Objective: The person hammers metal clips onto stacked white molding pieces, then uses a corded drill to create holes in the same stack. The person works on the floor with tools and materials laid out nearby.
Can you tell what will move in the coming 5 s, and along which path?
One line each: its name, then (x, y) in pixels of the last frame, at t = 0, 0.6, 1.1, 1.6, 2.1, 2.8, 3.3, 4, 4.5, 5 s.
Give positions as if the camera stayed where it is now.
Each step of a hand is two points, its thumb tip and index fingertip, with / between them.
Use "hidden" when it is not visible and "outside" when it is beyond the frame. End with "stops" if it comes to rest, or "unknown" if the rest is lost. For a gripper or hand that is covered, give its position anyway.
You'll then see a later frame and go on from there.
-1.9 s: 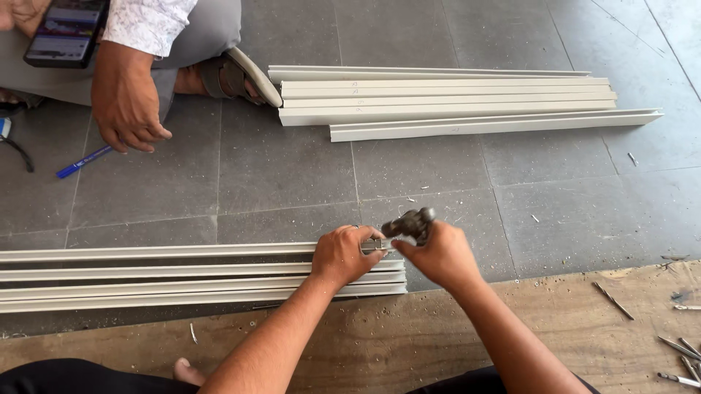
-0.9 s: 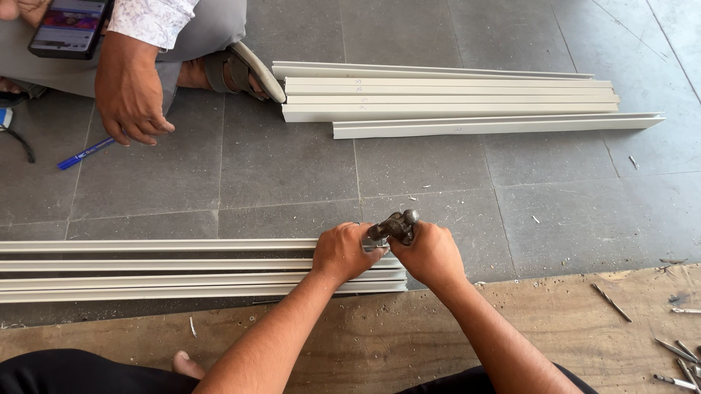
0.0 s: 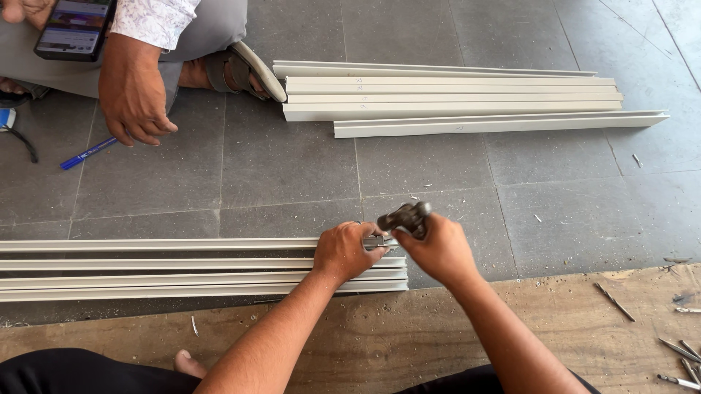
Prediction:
ball-peen hammer with metal handle: (410, 222) (446, 242) (463, 220) (500, 230) (485, 226) stops
small metal clip: (379, 241) (381, 242) (384, 239) (382, 218) (401, 227) stops
left hand: (382, 250)/(376, 236) (384, 251)/(379, 237) (394, 248)/(387, 234) (389, 228)/(380, 214) (400, 273)/(387, 212) (460, 280)/(449, 226) outside outside/(688, 386) (694, 380)/(674, 379) (692, 381)/(672, 378)
right hand: (398, 233)/(413, 237) (414, 233)/(419, 209) (447, 220)/(461, 210) (461, 232)/(437, 204) (581, 261)/(600, 238) outside outside outside outside outside

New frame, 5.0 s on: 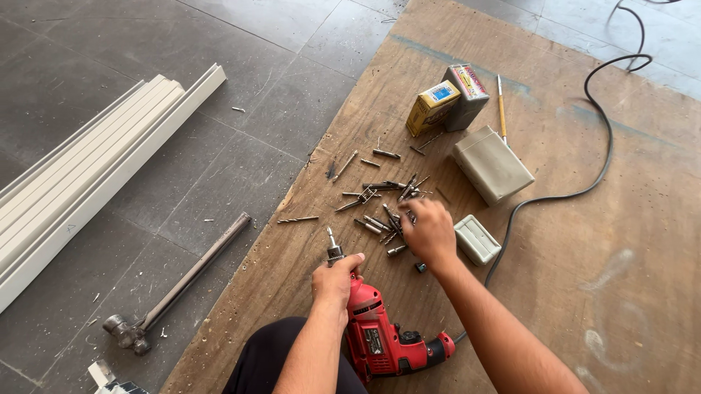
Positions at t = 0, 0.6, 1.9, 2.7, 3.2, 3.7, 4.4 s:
red corded drill: (372, 331) (374, 328) (376, 325) (377, 329) (378, 326) (378, 324) (381, 310)
small yellow plastic block: hidden hidden (433, 223) (436, 230) (438, 234) stops
short silver drill bit: (331, 235) (334, 233) (337, 231) (337, 232) (339, 230) (340, 229) (353, 219)
left hand: (359, 256)/(353, 264) (362, 257)/(355, 265) (360, 256)/(354, 264) (362, 257)/(356, 266) (362, 257)/(357, 265) (362, 256)/(357, 264) (363, 241)/(349, 254)
right hand: (403, 216)/(401, 207) (430, 200)/(425, 186) (456, 226)/(442, 214) (438, 235)/(434, 222) (430, 244)/(422, 210) (464, 215)/(464, 195) (465, 209)/(465, 191)

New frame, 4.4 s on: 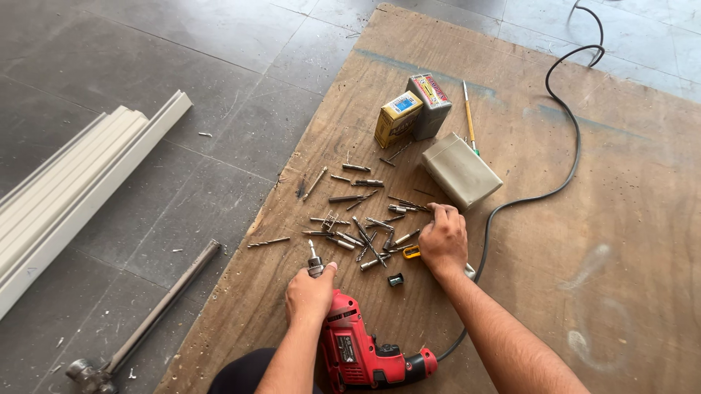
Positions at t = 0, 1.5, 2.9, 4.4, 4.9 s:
red corded drill: (346, 340) (349, 347) (340, 355) (350, 356) (348, 353)
short silver drill bit: (312, 247) (313, 253) (311, 260) stops
left hand: (332, 265)/(320, 279) (333, 277)/(315, 279) (303, 267)/(294, 263) (307, 268)/(314, 271) (309, 266)/(316, 270)
right hand: (433, 224)/(432, 205) (377, 170)/(392, 168) (369, 266)/(371, 255) (440, 219)/(437, 215) (443, 221)/(439, 218)

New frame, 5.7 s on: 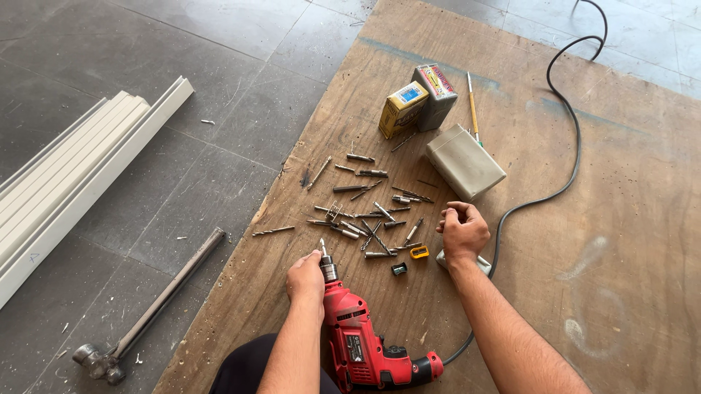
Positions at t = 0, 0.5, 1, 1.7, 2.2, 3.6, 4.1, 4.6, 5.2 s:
red corded drill: (354, 338) (351, 338) (349, 337) (350, 338) (358, 349) outside (364, 382) (364, 371) (372, 380)
short silver drill bit: (323, 246) (319, 247) (320, 247) (318, 249) (320, 254) (291, 281) (303, 278) (302, 272) (335, 278)
left hand: (318, 253)/(322, 257) (314, 252)/(316, 255) (317, 258)/(313, 266) (312, 262)/(307, 264) (347, 271)/(344, 281) (337, 308)/(329, 318) (344, 294)/(341, 301) (341, 284)/(337, 290) (365, 297)/(359, 305)
right hand: (455, 210)/(449, 206) (454, 210)/(449, 205) (451, 219)/(446, 214) outside/(374, 327) (390, 389)/(384, 335) outside/(391, 376) outside/(388, 362) outside/(386, 350) outside/(391, 357)

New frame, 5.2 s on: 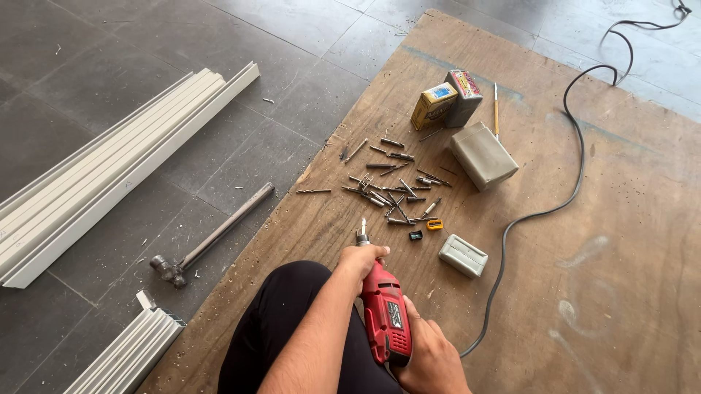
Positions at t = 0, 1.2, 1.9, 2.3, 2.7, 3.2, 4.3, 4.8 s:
red corded drill: (388, 312) (385, 319) (270, 319) outside outside outside outside outside
left hand: (387, 248)/(381, 255) (383, 252)/(380, 255) (233, 234)/(231, 257) outside outside outside outside outside
right hand: (391, 359)/(407, 290) (348, 223)/(360, 221) (311, 326)/(300, 299) outside outside outside stops

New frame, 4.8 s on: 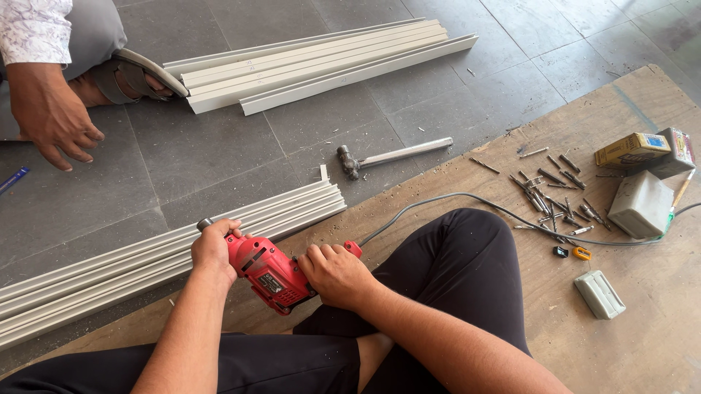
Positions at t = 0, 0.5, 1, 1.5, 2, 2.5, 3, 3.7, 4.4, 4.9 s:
short silver drill bit: hidden hidden (252, 182) (251, 181) (232, 203) (232, 206) (229, 208) (229, 210) stops
left hand: (236, 223)/(234, 225) (253, 225)/(253, 229) (265, 220)/(263, 232) (259, 223)/(265, 232) (258, 224)/(262, 233) (258, 224)/(262, 233) (257, 225)/(261, 233) (257, 225)/(260, 235) (257, 228)/(261, 242) (256, 229)/(260, 244)
right hand: (319, 276)/(310, 262) (310, 252)/(307, 227) (259, 183)/(244, 177) (246, 185)/(242, 180) (226, 193)/(223, 186) (225, 198)/(225, 191) (224, 200)/(222, 194) (224, 203)/(225, 198) (223, 206)/(223, 203) (225, 208)/(224, 208)

